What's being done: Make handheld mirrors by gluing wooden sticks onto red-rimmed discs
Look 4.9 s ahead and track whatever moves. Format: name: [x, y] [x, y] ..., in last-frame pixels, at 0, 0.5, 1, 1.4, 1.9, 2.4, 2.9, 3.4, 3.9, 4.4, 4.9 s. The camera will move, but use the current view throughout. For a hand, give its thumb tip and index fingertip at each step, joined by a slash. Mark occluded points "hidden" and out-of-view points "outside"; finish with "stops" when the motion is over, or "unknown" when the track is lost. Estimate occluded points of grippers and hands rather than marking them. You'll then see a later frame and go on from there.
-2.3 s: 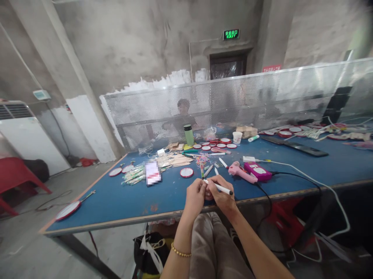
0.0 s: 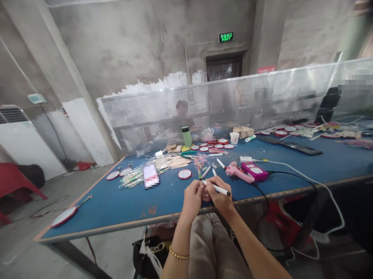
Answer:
right hand: [208, 181]/[206, 187] [212, 180]/[210, 185] [209, 177]/[208, 180] [209, 176]/[206, 180] [208, 179]/[205, 182] stops

